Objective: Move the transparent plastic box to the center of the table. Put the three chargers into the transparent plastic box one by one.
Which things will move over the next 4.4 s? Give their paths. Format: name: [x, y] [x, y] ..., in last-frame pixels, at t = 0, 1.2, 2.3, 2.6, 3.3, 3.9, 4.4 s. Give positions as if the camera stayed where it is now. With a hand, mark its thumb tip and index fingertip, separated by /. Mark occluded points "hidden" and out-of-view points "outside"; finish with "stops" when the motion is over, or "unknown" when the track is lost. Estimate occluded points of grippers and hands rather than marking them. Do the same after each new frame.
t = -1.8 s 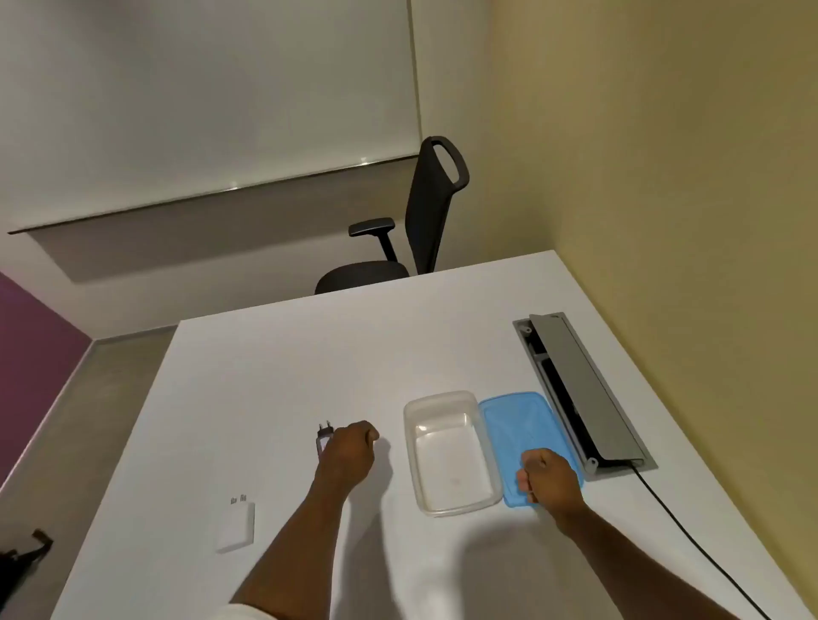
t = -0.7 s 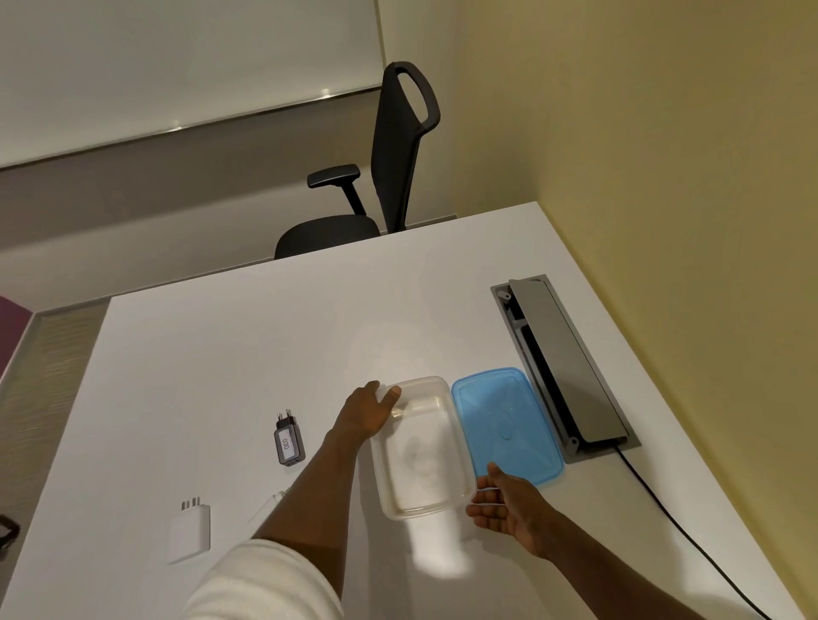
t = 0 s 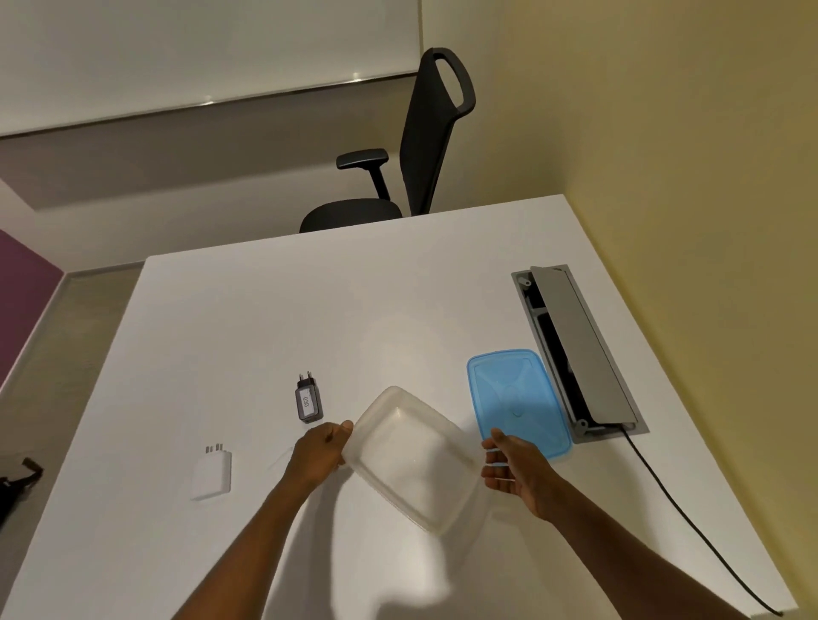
transparent plastic box: [415, 459] [406, 502] stops
large white charger: [212, 473] [212, 473] [203, 479] [206, 493] [365, 500] [365, 512] [368, 508]
left hand: [347, 423]/[339, 455] [278, 559]/[278, 552] [215, 572]/[194, 539] [212, 574]/[190, 539] [260, 545]/[238, 512] stops
right hand: [493, 432]/[483, 450] [399, 427]/[389, 425] [217, 498]/[206, 453] [206, 524]/[210, 468] [363, 538]/[366, 473] [372, 542]/[369, 481] [250, 486]/[286, 453]

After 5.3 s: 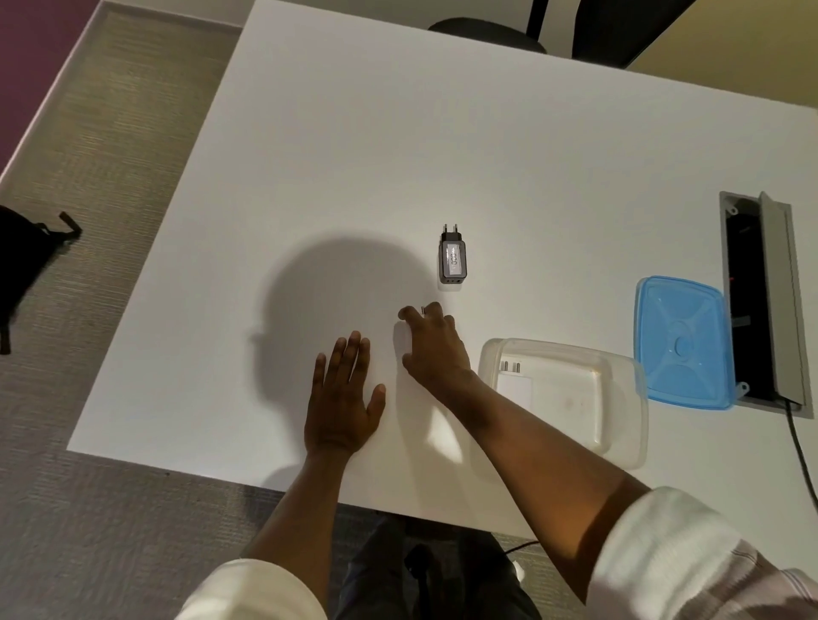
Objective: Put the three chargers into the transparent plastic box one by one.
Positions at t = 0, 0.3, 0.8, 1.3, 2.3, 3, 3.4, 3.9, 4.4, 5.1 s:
small white charger: [405, 336] [452, 340] [544, 398] [541, 399] [540, 406] stops
black charger with label: [452, 257] [452, 257] [452, 257] [452, 257] [452, 257] [449, 257] [491, 282] [579, 397] [573, 404] [576, 408]
right hand: [411, 353]/[403, 312] [445, 366]/[444, 311] [531, 422]/[548, 374] [539, 422]/[551, 379] [464, 280]/[478, 241] [451, 275]/[460, 248] [485, 314]/[500, 268] [564, 421]/[585, 376] [559, 431]/[576, 389] [583, 425]/[597, 389]

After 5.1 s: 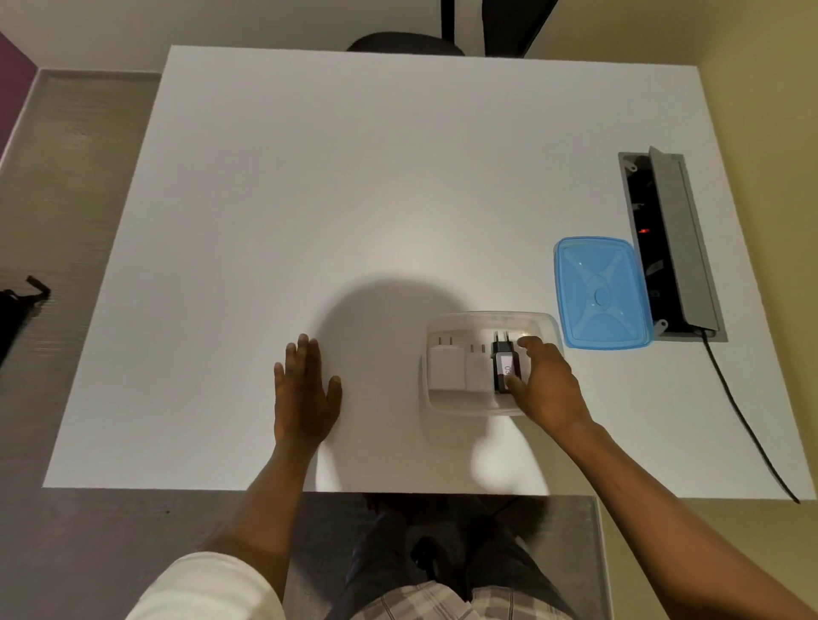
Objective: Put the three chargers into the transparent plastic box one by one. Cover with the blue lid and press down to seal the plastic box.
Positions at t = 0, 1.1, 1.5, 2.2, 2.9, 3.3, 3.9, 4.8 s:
blue plastic lid: [602, 293] [602, 293] [602, 293] [603, 295] [601, 273] [580, 294] [508, 371] [503, 365]
left hand: [331, 382]/[308, 347] [522, 267]/[529, 269] [581, 249]/[565, 249] [608, 237]/[571, 253] [574, 216]/[548, 225] [522, 230]/[505, 262] [468, 349]/[452, 317] [461, 361]/[434, 312]
right hand: [508, 378]/[517, 344] [638, 344]/[638, 335] [663, 355]/[662, 347] [655, 342]/[648, 340] [667, 319]/[662, 320] [648, 335]/[640, 344] [566, 414]/[572, 381] [553, 412]/[559, 376]

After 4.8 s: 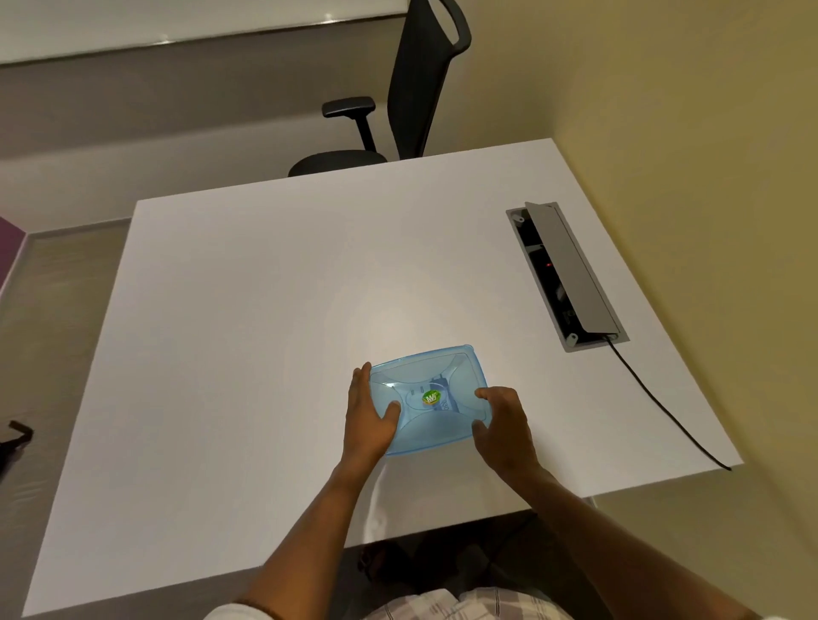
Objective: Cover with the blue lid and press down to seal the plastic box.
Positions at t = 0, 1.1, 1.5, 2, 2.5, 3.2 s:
left hand: [393, 403]/[365, 366] [425, 395]/[398, 363] [425, 393]/[397, 357] [425, 393]/[396, 358] [424, 394]/[396, 357] [383, 344]/[357, 299]
right hand: [481, 430]/[479, 398] [438, 382]/[447, 344] [436, 384]/[449, 346] [435, 386]/[449, 348] [435, 386]/[448, 348] [425, 333]/[443, 289]

